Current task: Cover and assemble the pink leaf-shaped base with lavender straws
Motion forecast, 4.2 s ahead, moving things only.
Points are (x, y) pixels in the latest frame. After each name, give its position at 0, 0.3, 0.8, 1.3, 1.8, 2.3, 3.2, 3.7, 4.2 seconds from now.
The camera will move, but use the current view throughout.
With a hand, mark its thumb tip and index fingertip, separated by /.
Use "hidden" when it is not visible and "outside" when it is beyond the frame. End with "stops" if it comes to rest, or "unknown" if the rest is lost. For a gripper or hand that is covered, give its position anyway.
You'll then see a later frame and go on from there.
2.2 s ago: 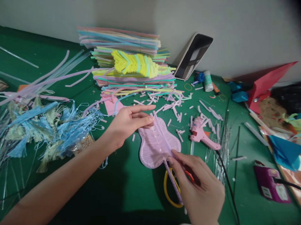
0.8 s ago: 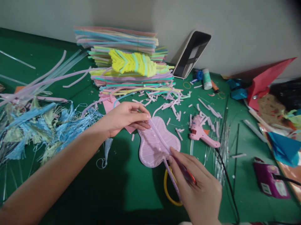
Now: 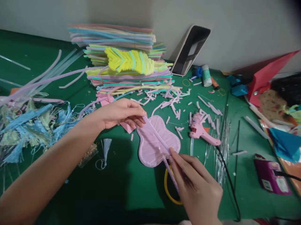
long lavender straws: (165, 146) (164, 147) (168, 147) (167, 142) (165, 144) (164, 143) (159, 130) (161, 143) (162, 151)
left hand: (150, 115)/(146, 118) (149, 119)/(143, 118) (149, 117)/(146, 115) (162, 127)/(161, 125) (160, 133)/(160, 126) (157, 132)/(159, 126) (153, 118)/(150, 120) (149, 118)/(146, 120) unknown
right hand: (174, 161)/(168, 153) (174, 161)/(166, 152) (177, 161)/(171, 153) (170, 148)/(165, 140) (171, 152)/(165, 146) (169, 154)/(165, 146) (164, 134)/(160, 130) (167, 150)/(163, 144) (172, 165)/(164, 157)

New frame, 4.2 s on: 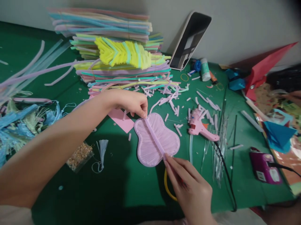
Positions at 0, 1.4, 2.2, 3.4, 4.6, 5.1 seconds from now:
long lavender straws: (161, 150) (167, 154) (166, 153) (164, 151) (169, 162) (183, 189)
pink hot glue gun: (199, 127) (199, 127) (199, 127) (199, 127) (196, 125) (250, 143)
right hand: (172, 165)/(164, 157) (172, 169)/(167, 161) (172, 169)/(166, 162) (173, 171)/(168, 162) (204, 134)/(202, 122) (235, 147)/(228, 151)

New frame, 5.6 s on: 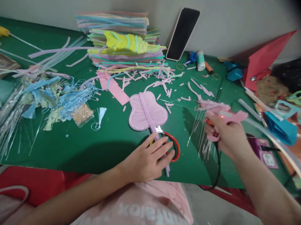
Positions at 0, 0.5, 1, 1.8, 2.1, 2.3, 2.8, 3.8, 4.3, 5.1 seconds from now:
long lavender straws: (154, 130) (154, 130) (158, 143) (143, 119) (141, 119) (140, 118) stops
pink hot glue gun: (221, 114) (212, 133) (196, 141) (168, 142) (168, 140) (169, 138) (171, 136) (171, 136) (172, 132) (171, 131)
left hand: (163, 162)/(173, 154) (156, 149)/(166, 141) (155, 137)/(156, 134) (150, 125)/(150, 122) (149, 125)/(149, 122) (150, 124)/(150, 122) (149, 124)/(150, 123) (149, 124)/(149, 124) (149, 124)/(151, 122) (149, 123)/(151, 121)
right hand: (205, 115)/(207, 121) (194, 141)/(201, 143) (183, 145)/(188, 144) (168, 146)/(173, 144) (167, 143)/(175, 143) (168, 142)/(176, 142) (169, 139)/(178, 141) (170, 139)/(178, 141) (170, 135)/(177, 137) (169, 135)/(176, 137)

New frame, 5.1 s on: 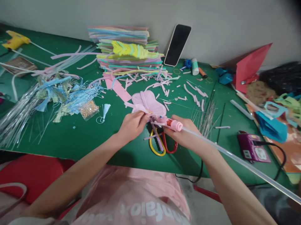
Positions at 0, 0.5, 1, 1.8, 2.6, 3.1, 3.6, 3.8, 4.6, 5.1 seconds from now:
long lavender straws: (141, 108) (141, 108) (141, 107) (141, 107) (141, 107) (141, 107) (141, 107) (142, 110) (156, 129) (153, 124)
pink hot glue gun: (169, 123) (171, 125) (171, 122) (171, 123) (174, 127) (181, 119) (187, 112) (190, 109) (185, 113) (185, 115)
left hand: (149, 115)/(151, 115) (149, 115)/(150, 116) (149, 114)/(151, 116) (149, 114)/(151, 116) (149, 114)/(150, 117) (149, 114)/(150, 116) (149, 114)/(151, 116) (150, 117)/(151, 117) (146, 130)/(153, 114) (143, 124)/(153, 117)

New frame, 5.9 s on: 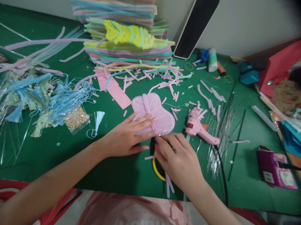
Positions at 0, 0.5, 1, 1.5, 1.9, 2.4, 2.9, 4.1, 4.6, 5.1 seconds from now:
pink leaf-shaped base: (154, 114) (154, 114) (154, 114) (152, 116) (150, 118) (153, 118) (155, 120) (154, 120) (152, 122) (152, 121)
long lavender straws: (156, 133) (156, 136) (153, 127) (155, 129) (158, 141) (155, 146) (158, 149) (154, 147) stops
left hand: (147, 148)/(157, 133) (140, 125)/(141, 127) (150, 120)/(153, 120) (142, 108)/(147, 103) (140, 99)/(132, 85) (156, 114)/(152, 110) (162, 119)/(156, 111) (161, 117)/(154, 111) (160, 108)/(156, 112) (161, 110)/(155, 113)
right hand: (160, 145)/(155, 139) (158, 135)/(159, 135) (156, 131)/(156, 135) (157, 127)/(160, 121) (155, 116)/(164, 105) (153, 123)/(158, 111) (158, 123)/(159, 113) (200, 107)/(194, 111) (166, 123)/(165, 112) (160, 124)/(160, 113)

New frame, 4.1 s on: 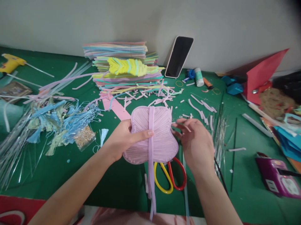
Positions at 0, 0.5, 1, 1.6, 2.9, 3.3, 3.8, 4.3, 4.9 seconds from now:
left hand: (155, 134)/(150, 128) (154, 126)/(152, 129) (155, 127)/(151, 129) (151, 123)/(148, 130) (157, 129)/(155, 128) (155, 123)/(150, 125) (157, 121)/(153, 120) (138, 107)/(136, 107) (128, 104)/(124, 117)
right hand: (188, 122)/(183, 126) (160, 138)/(158, 129) (156, 139)/(154, 130) (173, 143)/(170, 147) (159, 125)/(158, 123) (155, 119)/(155, 122) (154, 115)/(154, 119) (154, 112)/(154, 117) (156, 108)/(157, 122)

